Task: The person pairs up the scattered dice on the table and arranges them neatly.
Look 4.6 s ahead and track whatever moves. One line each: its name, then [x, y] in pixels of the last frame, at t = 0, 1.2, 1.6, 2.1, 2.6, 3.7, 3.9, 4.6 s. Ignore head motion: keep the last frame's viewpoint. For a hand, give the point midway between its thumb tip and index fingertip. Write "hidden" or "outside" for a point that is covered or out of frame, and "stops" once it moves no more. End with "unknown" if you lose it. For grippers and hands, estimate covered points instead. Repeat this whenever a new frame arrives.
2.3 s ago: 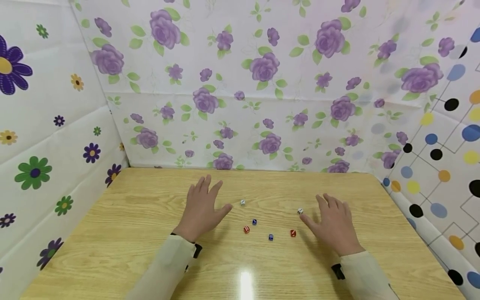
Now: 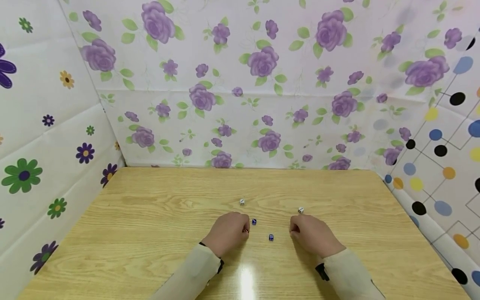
red die: hidden [247, 225] [250, 228] [250, 231] [252, 239] [256, 266] stops
red die: hidden [291, 224] [289, 226] [287, 232] [285, 241] [278, 264] [277, 268] [276, 271]
left hand: [242, 229] [247, 226] [248, 228] [248, 231] [249, 240] [251, 265] stops
right hand: [287, 231] [286, 227] [284, 229] [282, 233] [279, 241] [274, 268] stops

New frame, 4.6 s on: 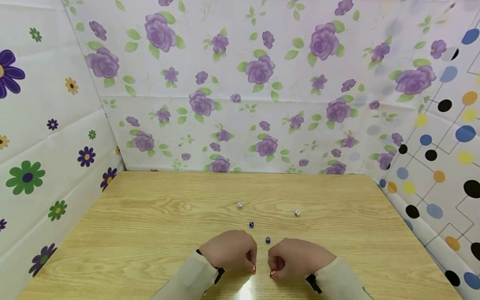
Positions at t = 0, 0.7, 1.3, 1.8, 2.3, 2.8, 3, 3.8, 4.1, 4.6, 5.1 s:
red die: [253, 268] [255, 271] [260, 279] stops
red die: [272, 272] [271, 276] [269, 280] stops
left hand: [249, 266] [249, 268] [253, 274] [253, 276] [253, 274] [251, 274] [250, 271] [247, 222] [247, 221] [247, 225] [246, 226]
right hand: [272, 270] [269, 273] [268, 276] [267, 278] [267, 279] [267, 279] [269, 278] [273, 228] [266, 234] stops

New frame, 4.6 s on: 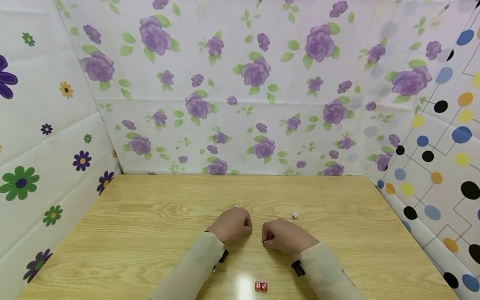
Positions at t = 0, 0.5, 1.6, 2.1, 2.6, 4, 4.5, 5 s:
blue die: [264, 243] [264, 243] [264, 237] [267, 225] [272, 223] [274, 223] [275, 223] [276, 226]
left hand: [244, 228] [243, 229] [252, 229] [253, 222] [253, 222] [252, 223] [252, 223] [252, 227]
right hand: [262, 240] [261, 240] [263, 235] [264, 226] [269, 223] [270, 222] [272, 222] [273, 226]

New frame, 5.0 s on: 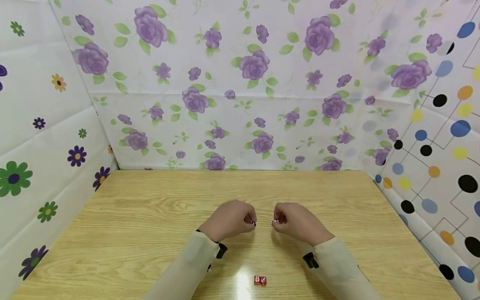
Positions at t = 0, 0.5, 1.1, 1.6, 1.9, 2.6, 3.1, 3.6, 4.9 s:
blue die: [253, 223] [255, 236] [255, 241] [256, 242] [256, 243] stops
blue die: [275, 222] [273, 235] [273, 240] [274, 243] [273, 243] [273, 244] [273, 244] [274, 245] [269, 247]
left hand: [251, 222] [252, 234] [251, 239] [251, 240] [251, 241] stops
right hand: [271, 221] [273, 231] [272, 236] [272, 240] [271, 240] [271, 242] [271, 242] [272, 242] [268, 244]

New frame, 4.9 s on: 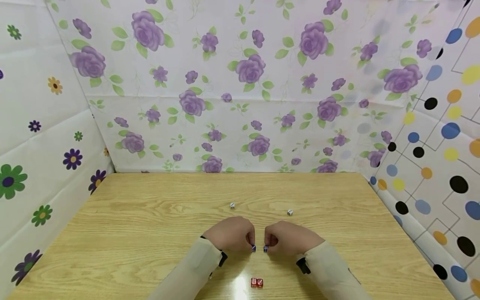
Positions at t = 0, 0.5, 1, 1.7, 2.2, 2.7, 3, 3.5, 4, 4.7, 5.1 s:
right hand: [264, 245] [263, 246] [261, 246] [260, 247] [259, 248] [264, 244] [264, 237] [274, 212] [286, 211] stops

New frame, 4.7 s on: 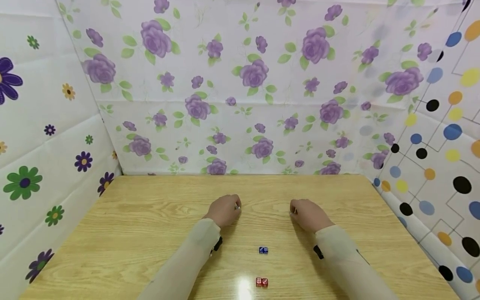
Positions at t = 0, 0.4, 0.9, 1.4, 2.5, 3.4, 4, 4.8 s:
white die: [237, 208] [238, 208] [238, 208] hidden [245, 209] [252, 219] [259, 226] [260, 227]
white die: hidden hidden hidden hidden [285, 211] [283, 220] [275, 226] [272, 228]
left hand: [237, 207] [236, 208] [237, 209] [235, 213] [245, 209] [250, 218] [257, 223] [257, 226]
right hand: [287, 212] [287, 212] [287, 212] [286, 213] [281, 211] [279, 220] [272, 226] [271, 227]

